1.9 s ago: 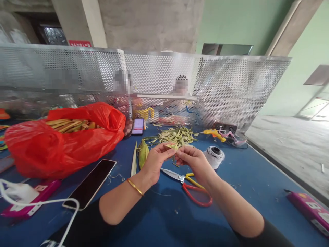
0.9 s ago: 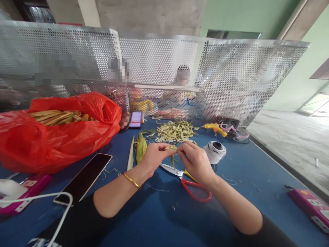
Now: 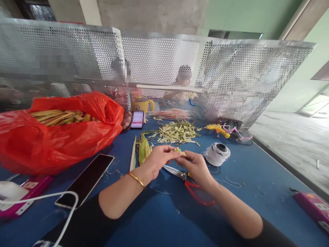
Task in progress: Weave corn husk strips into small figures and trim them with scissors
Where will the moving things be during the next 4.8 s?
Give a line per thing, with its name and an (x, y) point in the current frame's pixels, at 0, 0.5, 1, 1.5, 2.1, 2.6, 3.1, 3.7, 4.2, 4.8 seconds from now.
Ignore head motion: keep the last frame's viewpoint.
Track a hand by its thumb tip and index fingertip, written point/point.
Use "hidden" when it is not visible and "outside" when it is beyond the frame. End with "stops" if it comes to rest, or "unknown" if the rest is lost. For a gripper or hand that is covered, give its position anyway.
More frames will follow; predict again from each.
left hand: (184, 153)/(179, 153) (183, 153)/(178, 151) (184, 152)/(180, 153) (179, 144)/(180, 152) (182, 148)/(181, 151) (180, 145)/(181, 151) (182, 148)/(179, 149) (181, 145)/(175, 148) (183, 149)/(178, 151) (185, 153)/(176, 154)
right hand: (176, 158)/(180, 165) (175, 157)/(180, 166) (177, 155)/(179, 163) (179, 153)/(178, 162) (176, 155)/(178, 166) (176, 157)/(179, 168) (179, 156)/(180, 164) (180, 151)/(177, 161) (178, 155)/(180, 159) (182, 153)/(184, 159)

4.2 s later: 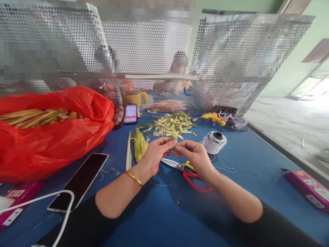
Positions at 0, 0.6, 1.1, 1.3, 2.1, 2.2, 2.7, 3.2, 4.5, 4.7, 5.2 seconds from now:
small woven corn husk figure: (175, 141) (174, 140) (174, 141) (174, 142) (174, 148) (176, 146) (171, 139) (171, 143) (169, 142) (170, 142) (166, 139)
left hand: (179, 141)/(174, 144) (181, 145)/(173, 146) (182, 147)/(174, 148) (181, 144)/(177, 146) (179, 158)/(177, 159) (182, 156)/(181, 156) (179, 143)/(175, 145) (175, 137)/(173, 145) (179, 145)/(173, 147) (179, 145)/(173, 147) (176, 142)/(170, 142)
right hand: (174, 148)/(176, 152) (179, 145)/(180, 151) (176, 150)/(181, 156) (177, 151)/(182, 157) (176, 150)/(177, 150) (176, 148)/(179, 148) (179, 141)/(177, 149) (175, 151)/(178, 158) (171, 150)/(176, 154) (171, 150)/(175, 157) (171, 152)/(174, 158)

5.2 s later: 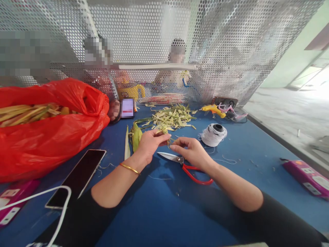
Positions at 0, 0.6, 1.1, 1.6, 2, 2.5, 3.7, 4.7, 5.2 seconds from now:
small woven corn husk figure: (164, 132) (166, 134) (170, 135) (174, 140) (174, 140) (174, 140) (173, 134) (164, 182) hidden
left hand: (175, 135)/(169, 136) (177, 138)/(170, 137) (179, 142)/(172, 142) (185, 150)/(178, 149) (184, 149)/(177, 148) (186, 149)/(175, 149) (176, 134)/(173, 133) (149, 120)/(152, 126) (151, 123)/(153, 125)
right hand: (170, 146)/(173, 151) (177, 141)/(179, 149) (176, 137)/(177, 135) (174, 142)/(177, 141) (174, 141)/(175, 140) (175, 143)/(174, 142) (176, 141)/(175, 140) (176, 184)/(178, 187) (175, 152)/(175, 150)

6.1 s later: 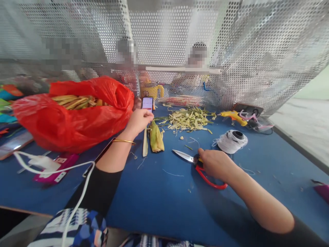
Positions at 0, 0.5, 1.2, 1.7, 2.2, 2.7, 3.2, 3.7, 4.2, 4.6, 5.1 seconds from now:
long pale corn husk leaf: (145, 142) (146, 136) (179, 147) (174, 138) (201, 120) (188, 143) (193, 154) (192, 154) (191, 152) (194, 149) (196, 148)
left hand: (154, 119)/(154, 117) (145, 138)/(143, 136) (184, 142)/(181, 144) (167, 131)/(167, 134) (206, 124)/(203, 129) (208, 121)/(199, 124) (197, 117)/(197, 120) (196, 118)/(198, 121) (196, 119)/(198, 122) (196, 116)/(196, 117) (198, 115)/(196, 122)
right hand: (206, 162)/(200, 158) (202, 159)/(201, 156) (180, 156)/(183, 166) (198, 139)/(199, 145) (208, 114)/(208, 119) (200, 116)/(202, 119) (199, 118)/(201, 120) (198, 119)/(200, 122) (199, 121)/(201, 125) (196, 118)/(201, 123) (198, 119)/(200, 123)

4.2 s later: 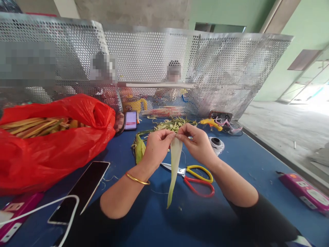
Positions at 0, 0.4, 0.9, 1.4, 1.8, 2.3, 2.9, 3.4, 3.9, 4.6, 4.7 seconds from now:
long pale corn husk leaf: (174, 167) (177, 165) (179, 164) (177, 161) (175, 160) (179, 161) (179, 156) (175, 156) (175, 154) (175, 151) (174, 149)
left hand: (176, 134)/(179, 136) (175, 131)/(176, 132) (177, 130)/(176, 136) (176, 130)/(175, 135) (174, 129)/(173, 135) (175, 131)/(174, 137) (174, 130)/(173, 137) (172, 127)/(171, 136) stops
right hand: (179, 135)/(181, 139) (175, 133)/(181, 137) (177, 134)/(179, 137) (174, 134)/(179, 138) (174, 136)/(177, 137) (176, 136)/(179, 140) (173, 136)/(177, 140) (171, 138)/(175, 140) (171, 139)/(173, 139) (175, 138)/(173, 142) (171, 139)/(173, 138)

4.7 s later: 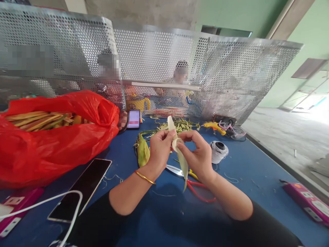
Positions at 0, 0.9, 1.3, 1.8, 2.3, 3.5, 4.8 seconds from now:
long pale corn husk leaf: (179, 152) (173, 140) (174, 139) (174, 139) (170, 143) (171, 138) (162, 202)
left hand: (177, 130)/(175, 139) (176, 126)/(172, 138) (179, 129)/(174, 140) (178, 129)/(176, 139) (173, 124)/(171, 134) (182, 133)/(176, 140) (152, 155)/(141, 157)
right hand: (178, 141)/(179, 140) (177, 142)/(177, 140) (182, 139)/(181, 142) (181, 140)/(179, 142) (175, 156)/(169, 160) (170, 143)/(177, 150) (169, 200)/(173, 189)

